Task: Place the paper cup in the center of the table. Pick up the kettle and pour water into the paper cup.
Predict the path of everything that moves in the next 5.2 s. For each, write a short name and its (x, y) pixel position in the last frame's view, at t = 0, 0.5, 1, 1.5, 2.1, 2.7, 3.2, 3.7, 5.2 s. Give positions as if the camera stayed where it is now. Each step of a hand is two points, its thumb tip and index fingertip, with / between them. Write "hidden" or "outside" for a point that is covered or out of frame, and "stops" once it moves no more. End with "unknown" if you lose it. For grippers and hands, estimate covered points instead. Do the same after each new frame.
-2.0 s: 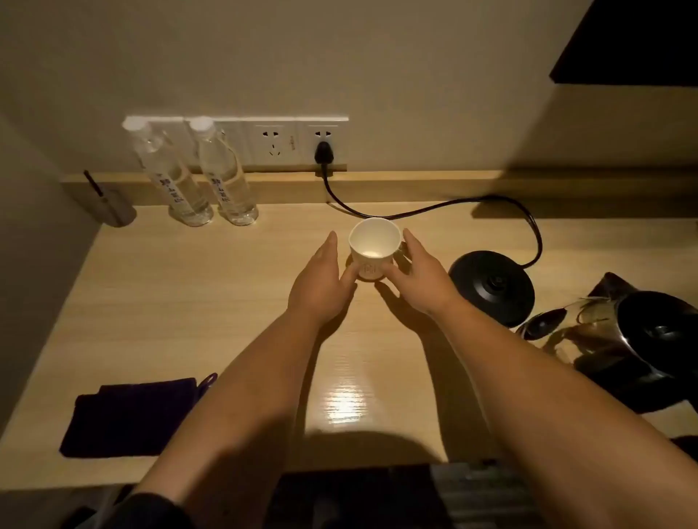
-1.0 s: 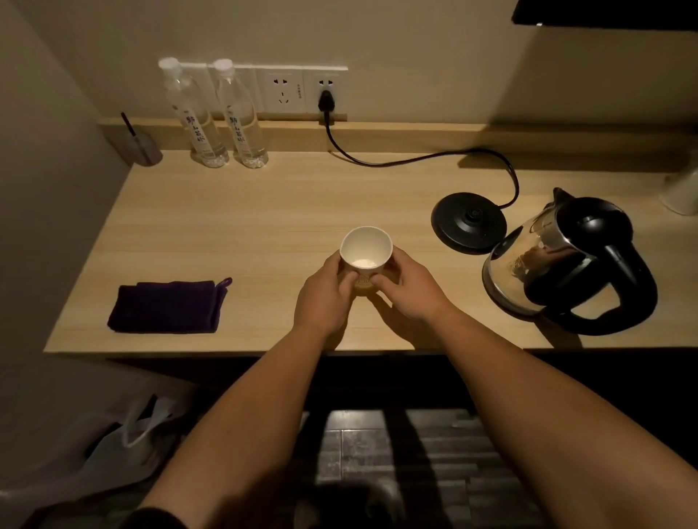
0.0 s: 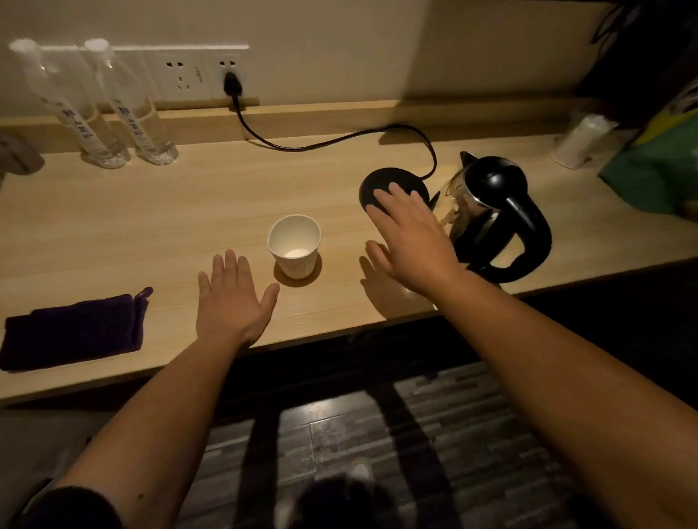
steel electric kettle with black handle: (489, 215) (471, 219) (439, 214) (396, 230) (391, 214) (397, 212) (394, 209) (398, 208) (400, 196)
right hand: (370, 241)/(370, 203) (503, 225)/(525, 221) (482, 203)/(504, 183) (379, 207)/(380, 176) (346, 186)/(348, 152) (335, 190)/(340, 164) (324, 184)/(332, 158) (325, 184)/(335, 157) (321, 176)/(329, 150)

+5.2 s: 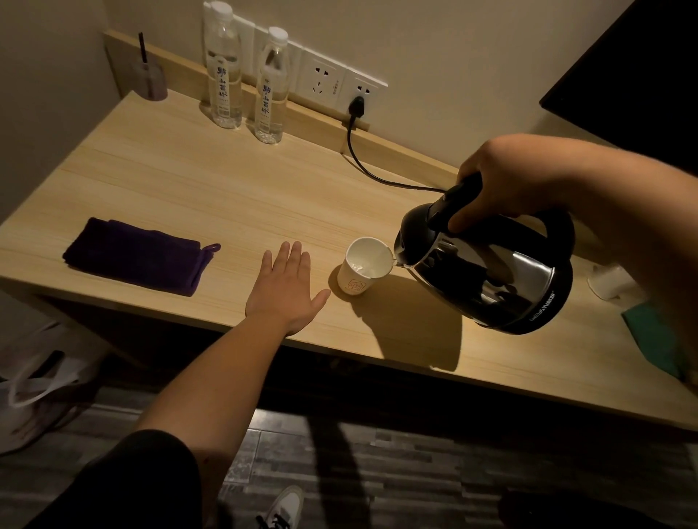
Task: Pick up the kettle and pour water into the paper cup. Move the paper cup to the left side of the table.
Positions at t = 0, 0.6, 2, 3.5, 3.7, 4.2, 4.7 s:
white paper cup: (365, 265) (365, 265) (365, 265) (357, 172) stops
steel electric kettle with black handle: (483, 265) (478, 263) (521, 314) (515, 307) stops
left hand: (327, 286)/(304, 248) (327, 285)/(303, 248) (330, 288)/(302, 251) (344, 181)/(345, 161) (344, 181)/(345, 162) (344, 178)/(347, 155) (336, 183)/(323, 159)
right hand: (445, 224)/(457, 206) (457, 223)/(470, 204) (568, 332)/(607, 331) (354, 188)/(367, 166) (353, 190)/(365, 170) (350, 189)/(368, 167) (358, 199)/(378, 171)

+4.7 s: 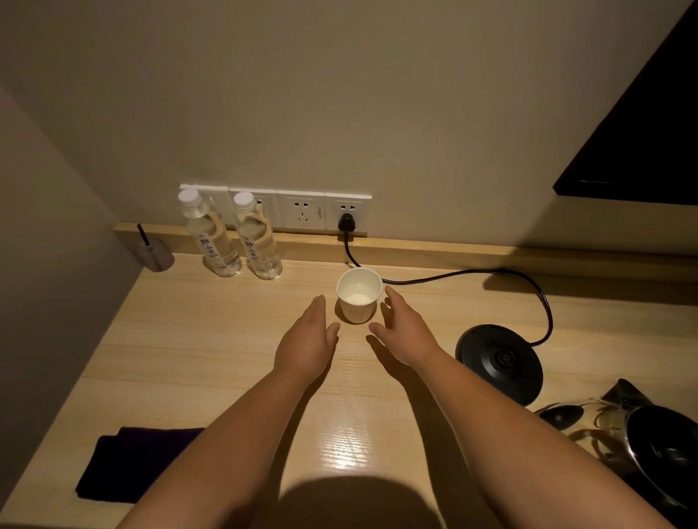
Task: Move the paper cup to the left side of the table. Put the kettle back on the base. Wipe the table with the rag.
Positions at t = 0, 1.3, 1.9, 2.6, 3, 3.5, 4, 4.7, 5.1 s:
steel electric kettle with black handle: (622, 447) (599, 445) (565, 360) (519, 334) stops
left hand: (336, 320)/(320, 293) (373, 399)/(338, 361) (373, 397)/(340, 359) (370, 396)/(337, 358) (370, 396)/(337, 358) (370, 396)/(337, 358) (382, 414)/(350, 358) (132, 505)/(79, 452) (1, 506)/outside
right hand: (368, 326)/(384, 284) (677, 517)/outside (651, 413)/(681, 402) (580, 367)/(608, 355) (576, 368)/(604, 356) (572, 368)/(598, 351) (487, 438)/(506, 377) (198, 500)/(225, 423) (79, 528)/(106, 457)

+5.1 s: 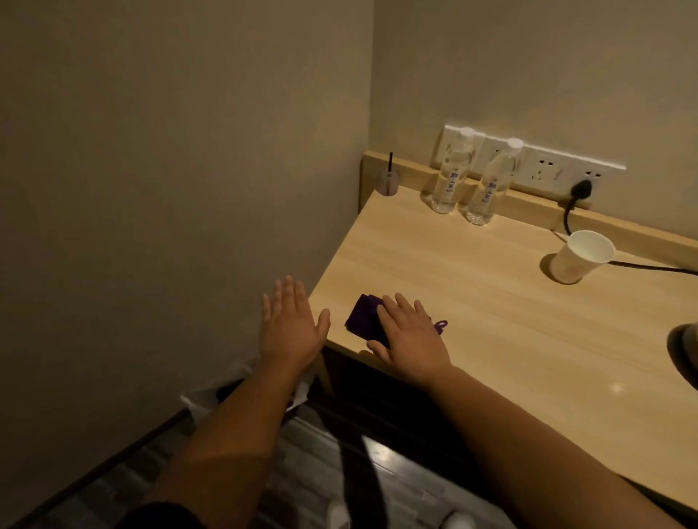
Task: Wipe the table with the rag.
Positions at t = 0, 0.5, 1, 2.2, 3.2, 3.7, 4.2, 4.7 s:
purple rag: (382, 322) (391, 337) (411, 263) (395, 363) (436, 288) (468, 394) (495, 219) (497, 291)
left hand: (324, 308)/(294, 280) (322, 287)/(300, 289) (321, 287)/(305, 298) (321, 285)/(305, 296) (319, 286)/(302, 299) (326, 289)/(299, 293) (386, 310)/(359, 296) (387, 311)/(358, 297)
right hand: (369, 341)/(378, 306) (367, 368)/(368, 320) (409, 240)/(402, 239) (397, 362)/(381, 345) (428, 301)/(418, 279) (477, 399)/(462, 372) (500, 233)/(500, 211) (492, 304)/(483, 282)

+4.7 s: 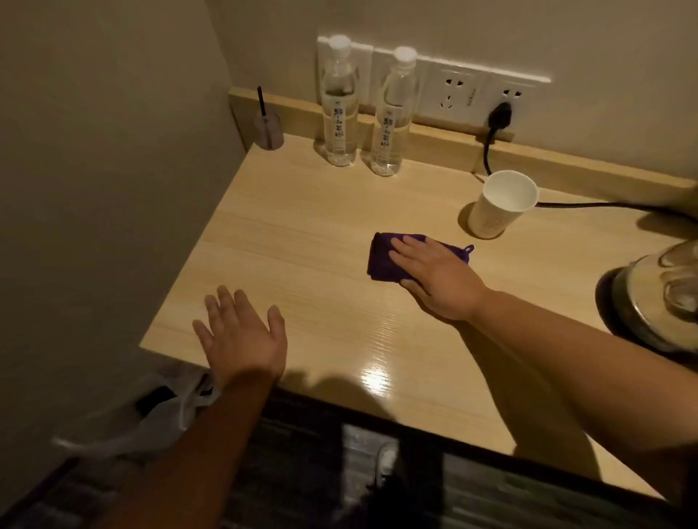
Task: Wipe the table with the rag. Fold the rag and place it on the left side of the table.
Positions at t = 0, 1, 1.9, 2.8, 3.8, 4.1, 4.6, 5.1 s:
purple rag: (412, 259) (602, 315) (588, 462) outside (351, 341) (327, 259) (296, 309) (296, 310)
left hand: (269, 309)/(234, 294) (326, 313)/(290, 295) (332, 317)/(291, 295) outside/(453, 489) (296, 320)/(304, 310) (271, 254)/(281, 245) (244, 349)/(260, 303) (237, 354)/(257, 302)
right hand: (403, 280)/(391, 252) (605, 303)/(593, 280) (566, 494)/(548, 447) outside (405, 351)/(393, 341) (370, 270)/(366, 261) (317, 368)/(329, 330) (309, 373)/(326, 327)

